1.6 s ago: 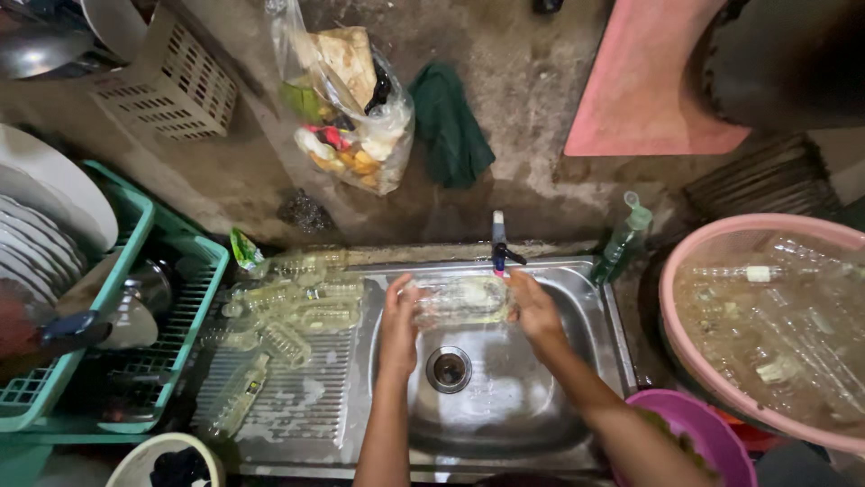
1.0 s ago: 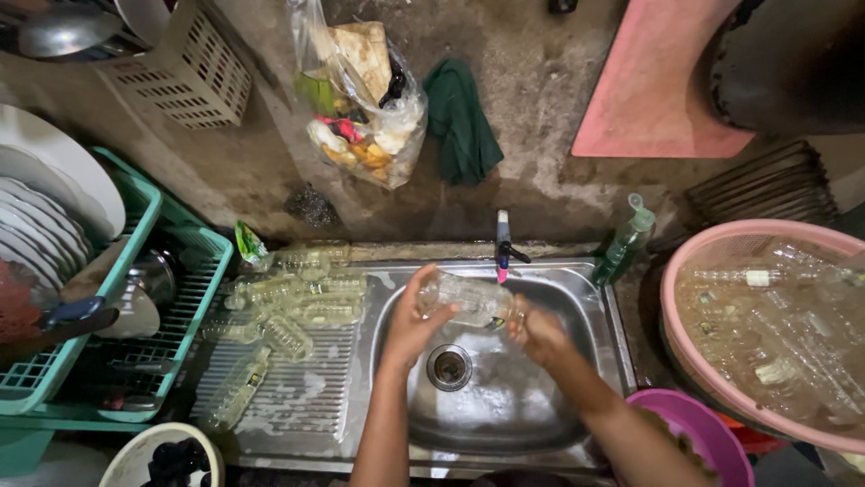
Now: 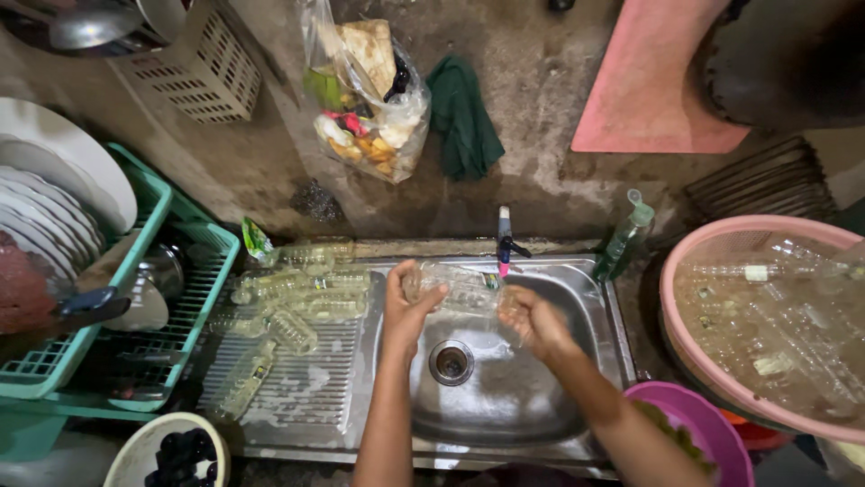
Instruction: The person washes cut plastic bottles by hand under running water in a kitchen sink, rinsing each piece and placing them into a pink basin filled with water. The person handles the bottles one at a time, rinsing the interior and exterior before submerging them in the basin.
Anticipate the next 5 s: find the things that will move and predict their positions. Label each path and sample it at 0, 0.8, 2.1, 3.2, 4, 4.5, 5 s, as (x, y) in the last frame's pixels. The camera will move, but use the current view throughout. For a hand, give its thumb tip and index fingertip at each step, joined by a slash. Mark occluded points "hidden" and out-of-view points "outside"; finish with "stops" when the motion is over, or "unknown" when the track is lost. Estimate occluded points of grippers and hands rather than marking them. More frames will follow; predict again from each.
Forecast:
clear plastic bottle: (459, 291) (476, 268) (824, 352) hidden hidden hidden hidden
clear plastic bottle: (245, 380) (245, 380) (245, 380) (245, 380) (245, 380) (232, 390) (307, 367)
left hand: (442, 290)/(414, 265) (509, 295)/(470, 256) (796, 343)/(776, 282) (545, 328)/(536, 311) (363, 382)/(340, 376) (356, 392)/(324, 383) (419, 400)/(414, 384)
right hand: (521, 294)/(506, 289) (504, 303)/(491, 302) (858, 365)/outside (560, 321)/(554, 311) (405, 369)/(401, 363) (379, 376)/(358, 353) (417, 366)/(413, 353)

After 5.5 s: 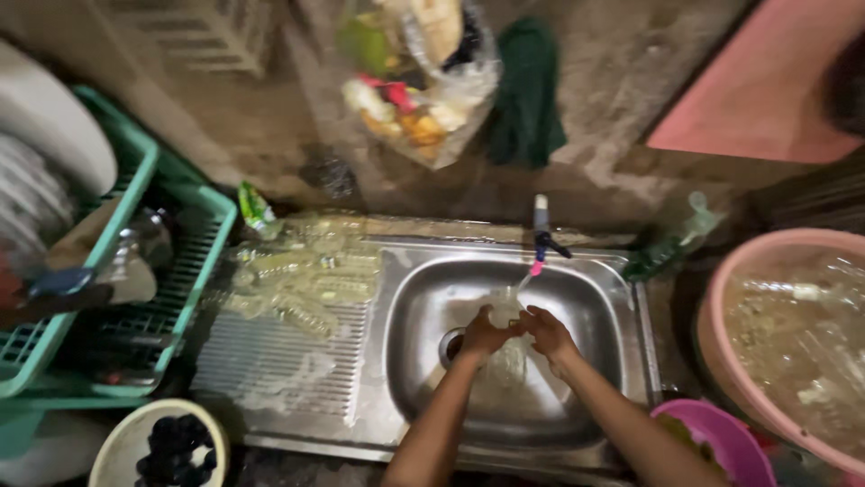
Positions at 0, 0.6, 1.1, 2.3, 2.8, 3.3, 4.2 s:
clear plastic bottle: (507, 341) (484, 260) (509, 263) (521, 271) (492, 258) (497, 264) (513, 264)
left hand: (524, 328)/(487, 304) (455, 273)/(464, 284) (488, 273)/(491, 275) (491, 291)/(477, 279) (457, 285)/(479, 293) (456, 289)/(477, 301) (503, 307)/(483, 286)
right hand: (524, 316)/(528, 307) (493, 294)/(500, 282) (510, 329)/(520, 311) (507, 289)/(520, 267) (486, 292)/(499, 279) (476, 298)/(495, 272) (494, 324)/(507, 299)

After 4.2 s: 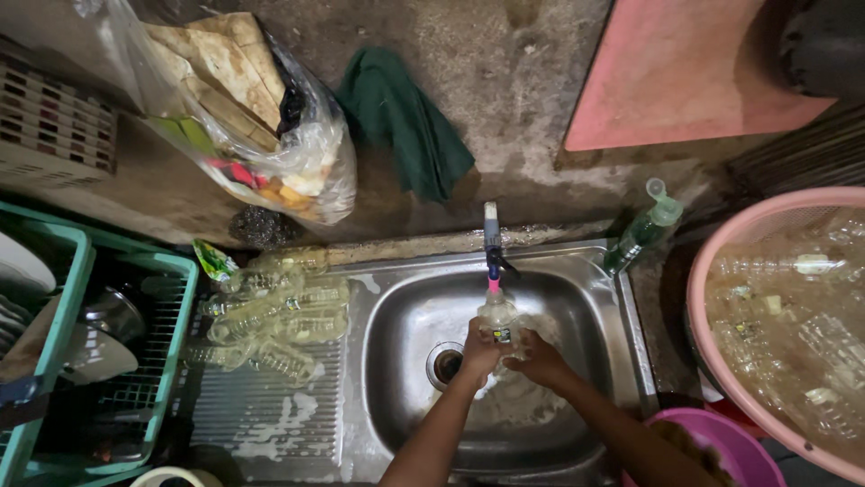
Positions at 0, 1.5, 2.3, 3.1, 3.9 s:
clear plastic bottle: (500, 329) (501, 337) (492, 325) (495, 326) (477, 353)
left hand: (513, 346)/(492, 320) (514, 357)/(484, 325) (478, 331)/(446, 302) (450, 319)/(448, 309) (447, 336)/(474, 329)
right hand: (505, 364)/(522, 330) (528, 274)/(538, 270) (540, 309)/(525, 304) (569, 306)/(570, 284) (513, 343)/(497, 309)

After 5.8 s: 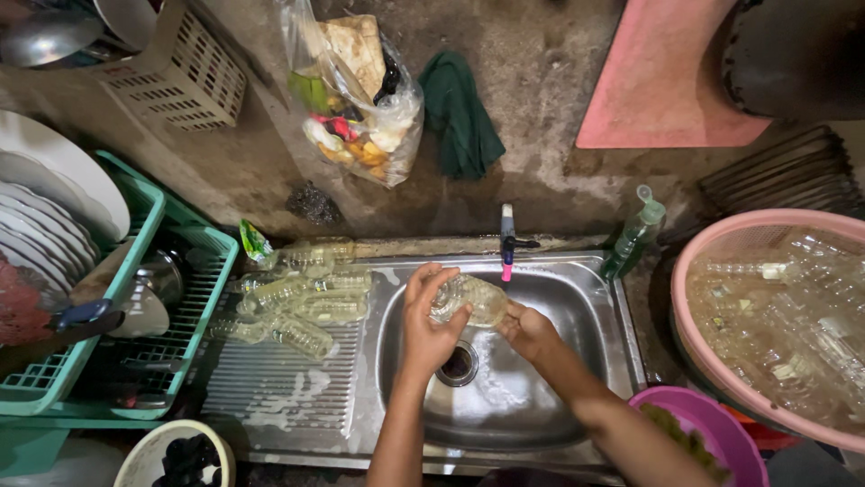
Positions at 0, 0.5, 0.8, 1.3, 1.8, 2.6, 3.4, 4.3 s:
clear plastic bottle: (469, 300) (463, 305) (465, 305) (496, 305) (479, 316) (496, 330) (495, 321) (503, 277)
black faucet handle: (523, 243) (523, 243) (523, 243) (508, 211) (498, 224) (576, 204) stops
left hand: (466, 308)/(456, 272) (464, 313)/(453, 277) (473, 313)/(447, 280) (503, 311)/(489, 281) (453, 308)/(455, 303) (504, 340)/(492, 318) (493, 344)/(490, 308) (477, 282)/(462, 254)
right hand: (508, 303)/(493, 296) (502, 309)/(490, 305) (511, 296)/(512, 284) (508, 261)/(514, 262) (498, 270)/(499, 264) (503, 303)/(501, 294) (505, 282)/(511, 266) (560, 272)/(555, 262)

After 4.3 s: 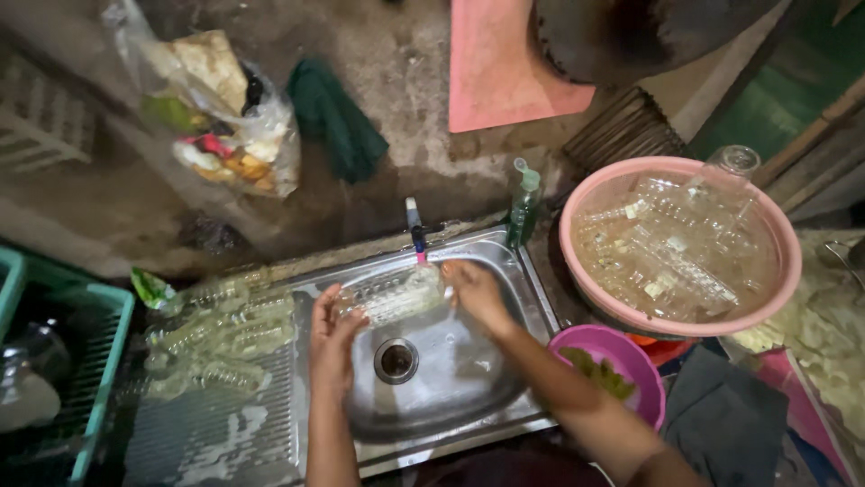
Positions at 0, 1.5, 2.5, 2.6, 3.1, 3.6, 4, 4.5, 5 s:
clear plastic bottle: hidden hidden hidden hidden hidden hidden hidden outside (852, 116)
clear plastic bottle: (392, 295) (434, 281) (582, 237) (607, 233) (619, 249) (679, 212) (693, 200) (658, 186) (630, 172)
left hand: (359, 312)/(340, 284) (454, 287)/(407, 251) (585, 266)/(544, 209) (605, 262)/(565, 200) (630, 277)/(604, 217) (670, 244)/(627, 198) (666, 227)/(620, 195) (635, 214)/(596, 175) (621, 201)/(573, 163)
right hand: (450, 273)/(445, 263) (473, 308)/(462, 299) (605, 273)/(601, 257) (626, 259)/(626, 235) (638, 279)/(637, 258) (708, 280)/(732, 242) (732, 289)/(743, 243) (739, 224)/(743, 181) (729, 160)/(741, 123)

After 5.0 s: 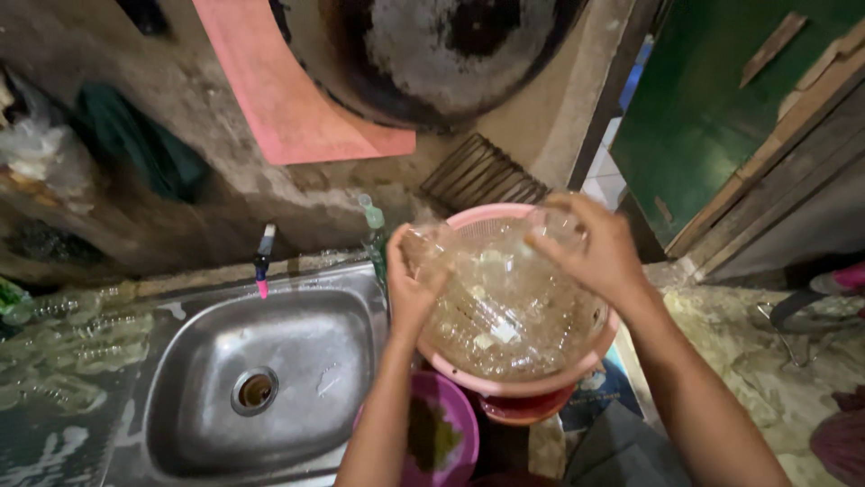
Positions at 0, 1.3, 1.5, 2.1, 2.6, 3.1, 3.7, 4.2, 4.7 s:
clear plastic bottle: (554, 235) (475, 195) (474, 191) (496, 175) stops
clear plastic bottle: (427, 249) (419, 185) (417, 183) (422, 185) (445, 184) (458, 186) (442, 188) stops
clear plastic bottle: hidden (468, 261) (468, 261) (458, 224) (467, 250) (487, 198) (474, 208) (480, 209) (477, 215)
left hand: (452, 268)/(408, 225) (440, 235)/(413, 191) (435, 234)/(395, 200) (426, 215)/(407, 199) (437, 210)/(428, 199) (453, 220)/(447, 204) (440, 266)/(428, 236) (437, 276)/(435, 265) (433, 276)/(438, 246)
right hand: (534, 241)/(550, 203) (469, 205)/(472, 184) (466, 205)/(475, 174) (470, 242)/(464, 198) (473, 270)/(467, 227) (481, 218)/(496, 180) (475, 237)/(490, 193) (473, 239)/(493, 210) (473, 240)/(496, 197)

